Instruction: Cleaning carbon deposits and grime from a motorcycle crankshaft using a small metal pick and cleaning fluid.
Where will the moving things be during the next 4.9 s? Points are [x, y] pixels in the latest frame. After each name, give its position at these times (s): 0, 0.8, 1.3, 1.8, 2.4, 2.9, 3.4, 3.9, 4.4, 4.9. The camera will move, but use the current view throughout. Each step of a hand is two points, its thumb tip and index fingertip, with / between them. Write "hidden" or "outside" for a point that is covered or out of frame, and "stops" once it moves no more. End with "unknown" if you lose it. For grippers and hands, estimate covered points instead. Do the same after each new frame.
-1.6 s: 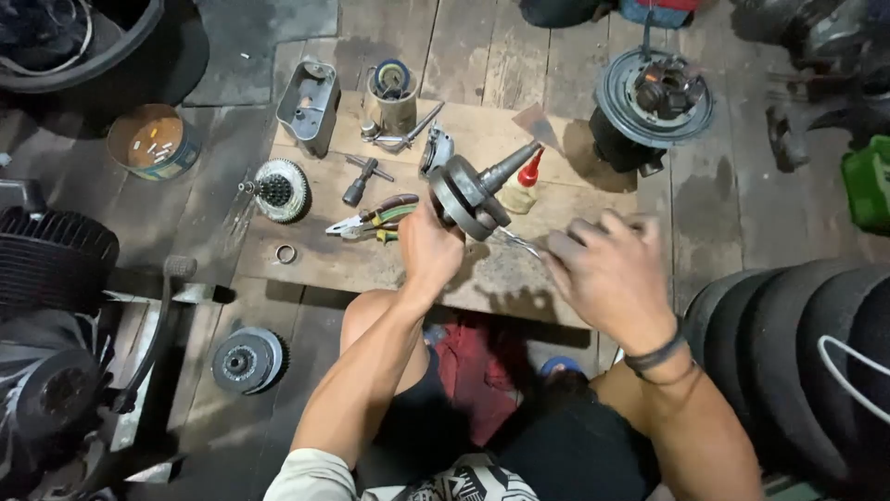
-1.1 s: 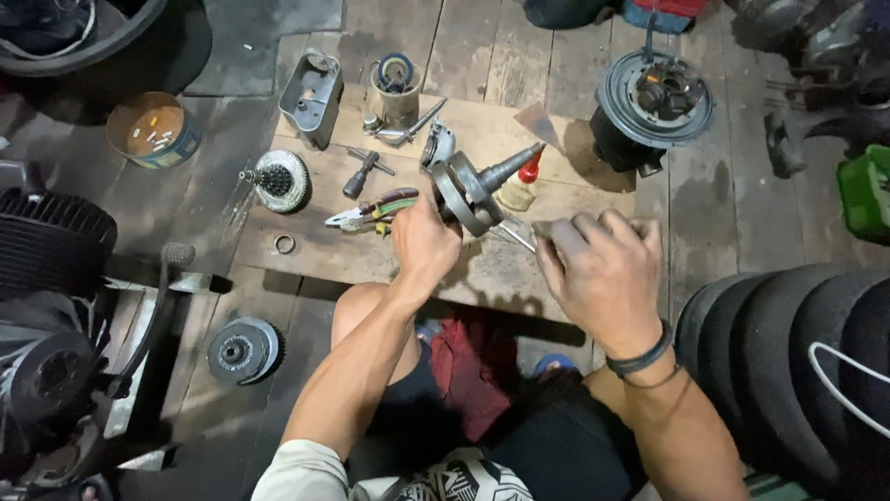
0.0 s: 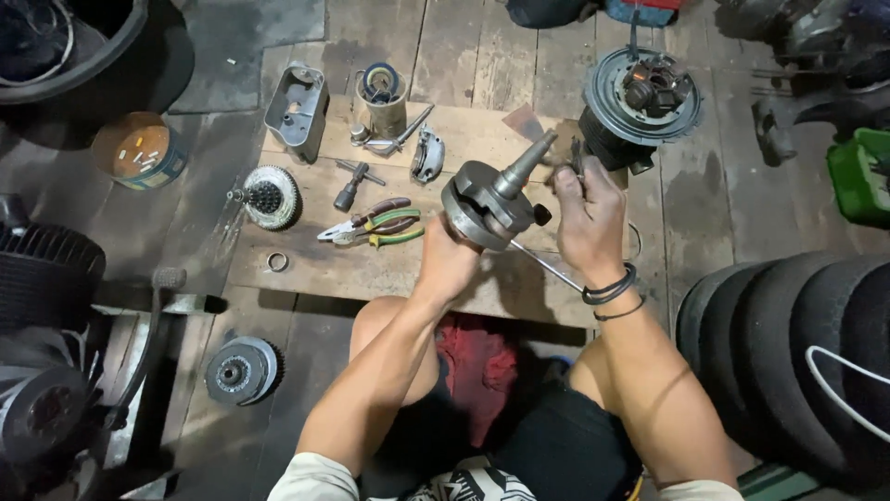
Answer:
steel motorcycle crankshaft: [488, 205] [532, 220] [536, 196] [523, 192] [498, 197] [505, 209] [523, 226] [516, 229] [514, 214] [532, 244]
small metal pick: [577, 156] hidden hidden hidden [623, 189] [590, 185] [561, 202] [572, 219] [601, 183] [589, 226]
left hand: [492, 235]/[492, 222] [531, 261]/[526, 261] [531, 246]/[512, 232] [568, 218]/[496, 169] [521, 227]/[467, 163] [531, 241]/[490, 164] [533, 272]/[507, 183] [524, 275]/[504, 186] [540, 254]/[501, 179] [539, 282]/[514, 199]
right hand: [560, 168]/[548, 181] [569, 184]/[549, 190] [555, 187]/[540, 191] [559, 193]/[543, 193] [642, 206]/[628, 208] [618, 193]/[608, 182] [582, 211]/[574, 204] [592, 227]/[583, 220] [622, 200]/[615, 179] [599, 230]/[594, 223]

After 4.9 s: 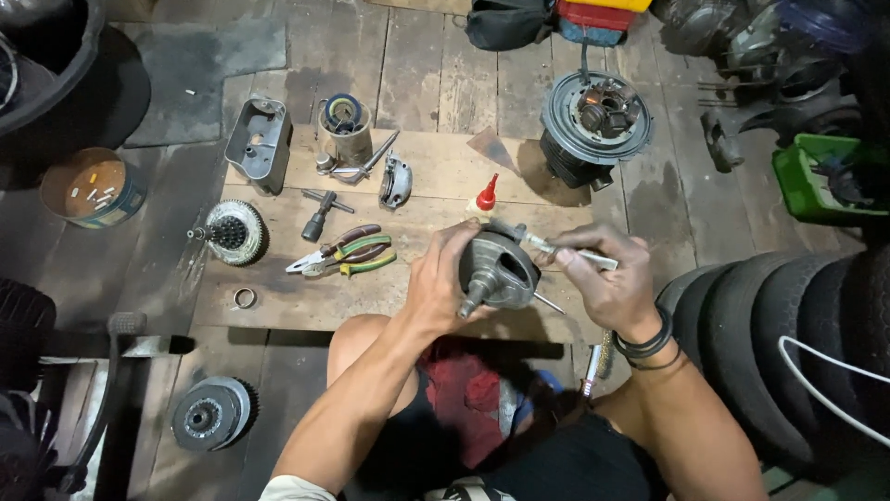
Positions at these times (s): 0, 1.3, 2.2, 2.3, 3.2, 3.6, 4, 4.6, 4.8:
steel motorcycle crankshaft: [496, 269] [480, 256] [487, 275] [485, 272] [478, 272] [482, 275] [481, 274] [476, 267] [473, 265]
small metal pick: [548, 249] [534, 251] [530, 259] [524, 254] [515, 264] [518, 270] [518, 270] [513, 260] [516, 237]
left hand: [505, 306]/[476, 225] [478, 265]/[455, 224] [471, 284]/[470, 238] [467, 289]/[468, 234] [472, 309]/[465, 227] [474, 314]/[470, 230] [475, 313]/[471, 231] [474, 305]/[462, 224] [478, 305]/[458, 225]
right hand: [558, 253]/[553, 246] [565, 255]/[557, 252] [537, 260]/[541, 254] [537, 252]/[541, 248] [525, 266]/[533, 265] [526, 271]/[532, 274] [532, 269]/[544, 273] [524, 259]/[534, 264] [534, 244]/[538, 240]

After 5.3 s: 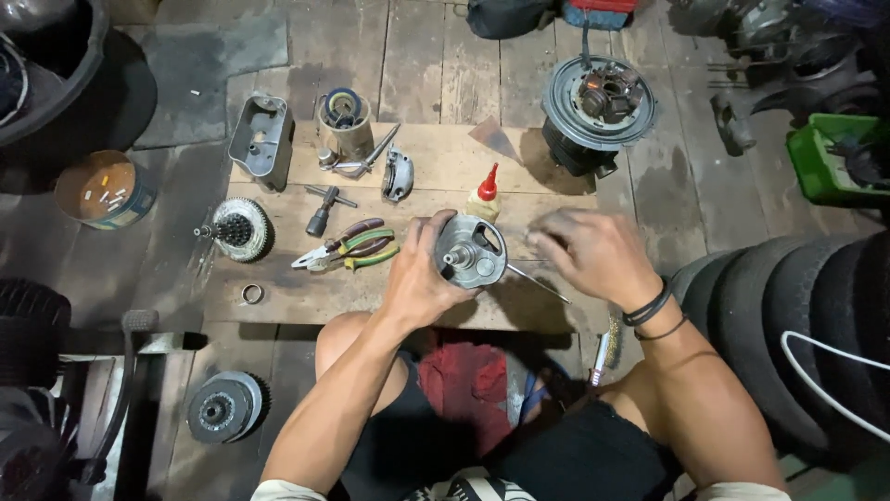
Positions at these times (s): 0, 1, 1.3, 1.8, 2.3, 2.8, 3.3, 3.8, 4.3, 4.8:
steel motorcycle crankshaft: [470, 252] [458, 237] [457, 240] [459, 245] [455, 245] [458, 247] [461, 247] [464, 248] [463, 247] [451, 241]
small metal pick: [523, 232] [527, 208] [529, 199] [516, 211] [520, 223] [507, 236] [504, 234] [510, 231] [524, 213] [524, 211]
left hand: [478, 292]/[453, 210] [475, 278]/[442, 208] [475, 280]/[445, 209] [474, 282]/[444, 214] [471, 282]/[441, 216] [475, 287]/[447, 217] [477, 288]/[451, 214] [477, 289]/[452, 216] [473, 282]/[450, 215] [455, 264]/[445, 210]
right hand: [536, 236]/[539, 237] [544, 214]/[542, 211] [541, 205]/[546, 206] [524, 213]/[539, 218] [534, 224]/[546, 227] [519, 237]/[533, 237] [513, 233]/[527, 238] [519, 233]/[536, 236] [539, 219]/[553, 225] [540, 215]/[545, 220]

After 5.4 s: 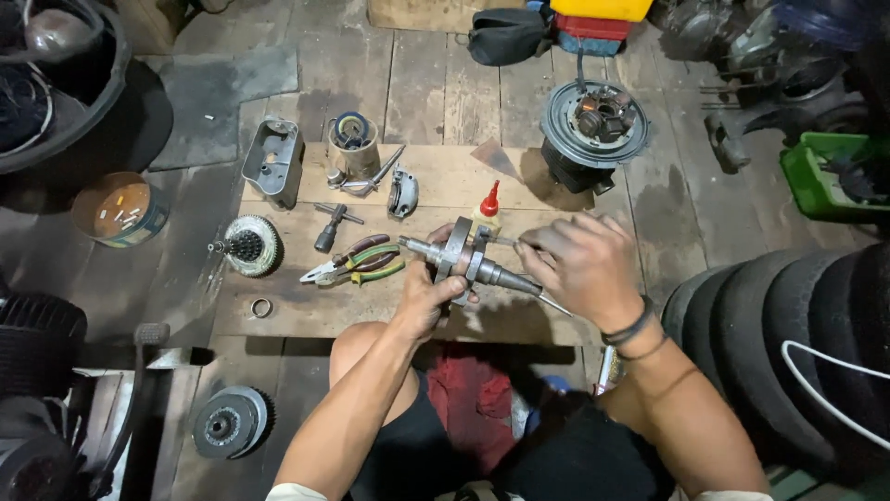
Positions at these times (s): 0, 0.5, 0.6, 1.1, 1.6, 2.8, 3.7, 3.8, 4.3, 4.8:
steel motorcycle crankshaft: [462, 255] [463, 252] [464, 251] [471, 254] [470, 253] [467, 250] [472, 263] [473, 264] [479, 273] [475, 271]
small metal pick: [508, 241] [519, 236] [526, 223] [530, 225] [525, 221] [525, 217] [512, 248] [534, 220] [531, 238] [545, 247]
left hand: [465, 279]/[455, 226] [469, 275]/[457, 227] [471, 275]/[457, 227] [475, 278]/[459, 232] [476, 274]/[459, 227] [473, 273]/[456, 228] [487, 303]/[460, 230] [488, 304]/[462, 232] [495, 317]/[467, 238] [496, 315]/[467, 237]
right hand: [521, 241]/[529, 244] [530, 234]/[539, 237] [544, 229]/[545, 230] [544, 229]/[548, 231] [541, 229]/[543, 226] [540, 225]/[540, 224] [522, 246]/[534, 253] [547, 223]/[567, 235] [544, 243]/[557, 242] [551, 251]/[566, 253]

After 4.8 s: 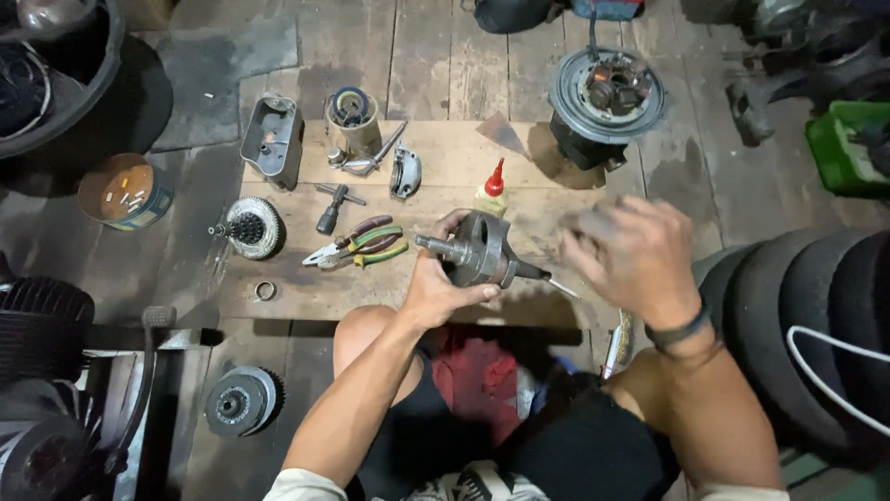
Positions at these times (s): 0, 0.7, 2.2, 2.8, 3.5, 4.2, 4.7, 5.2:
steel motorcycle crankshaft: [481, 252] [491, 255] [493, 263] [490, 258] [492, 264] stops
small metal pick: [553, 227] [533, 242] [531, 251] [536, 242] [529, 256] [524, 256] [529, 256] [553, 251]
right hand: [560, 231]/[575, 233] [546, 250]/[539, 242] [537, 256]/[538, 257] [555, 244]/[554, 246] [549, 265]/[546, 253] [542, 269]/[539, 254] [546, 270]/[549, 259] [575, 256]/[568, 247]

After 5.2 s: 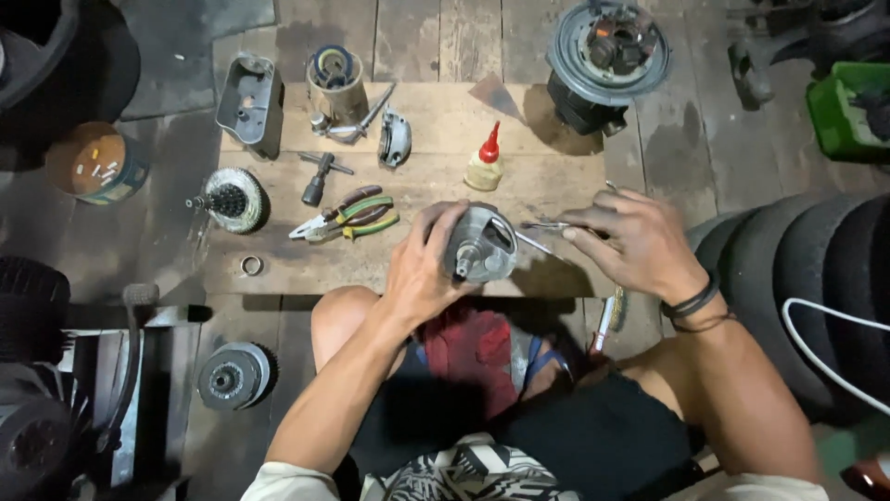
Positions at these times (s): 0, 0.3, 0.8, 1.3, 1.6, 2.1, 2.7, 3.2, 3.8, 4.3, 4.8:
steel motorcycle crankshaft: [481, 245] [484, 244] [492, 246] [489, 248] [487, 245] [476, 232] [476, 220] [475, 219] [470, 217] [469, 216] [477, 208]
small metal pick: [548, 225] [537, 229] [525, 238] [544, 232] [545, 228] [552, 223] [518, 223] [513, 243] [510, 222] [568, 178] [523, 188]
left hand: [479, 279]/[466, 201] [483, 280]/[465, 202] [488, 278]/[477, 203] [485, 279]/[476, 203] [489, 279]/[473, 202] [490, 266]/[459, 188] [478, 252]/[457, 181] [462, 256]/[458, 182] [475, 247]/[448, 179] [483, 247]/[446, 177] [484, 240]/[452, 165]
right hand: [571, 230]/[564, 220] [558, 234]/[547, 227] [547, 239]/[544, 238] [566, 230]/[566, 231] [569, 233]/[566, 230] [575, 226]/[572, 220] [539, 238]/[546, 224] [532, 258]/[544, 258] [529, 228]/[548, 238] [561, 208]/[581, 190] [497, 207]/[497, 202]

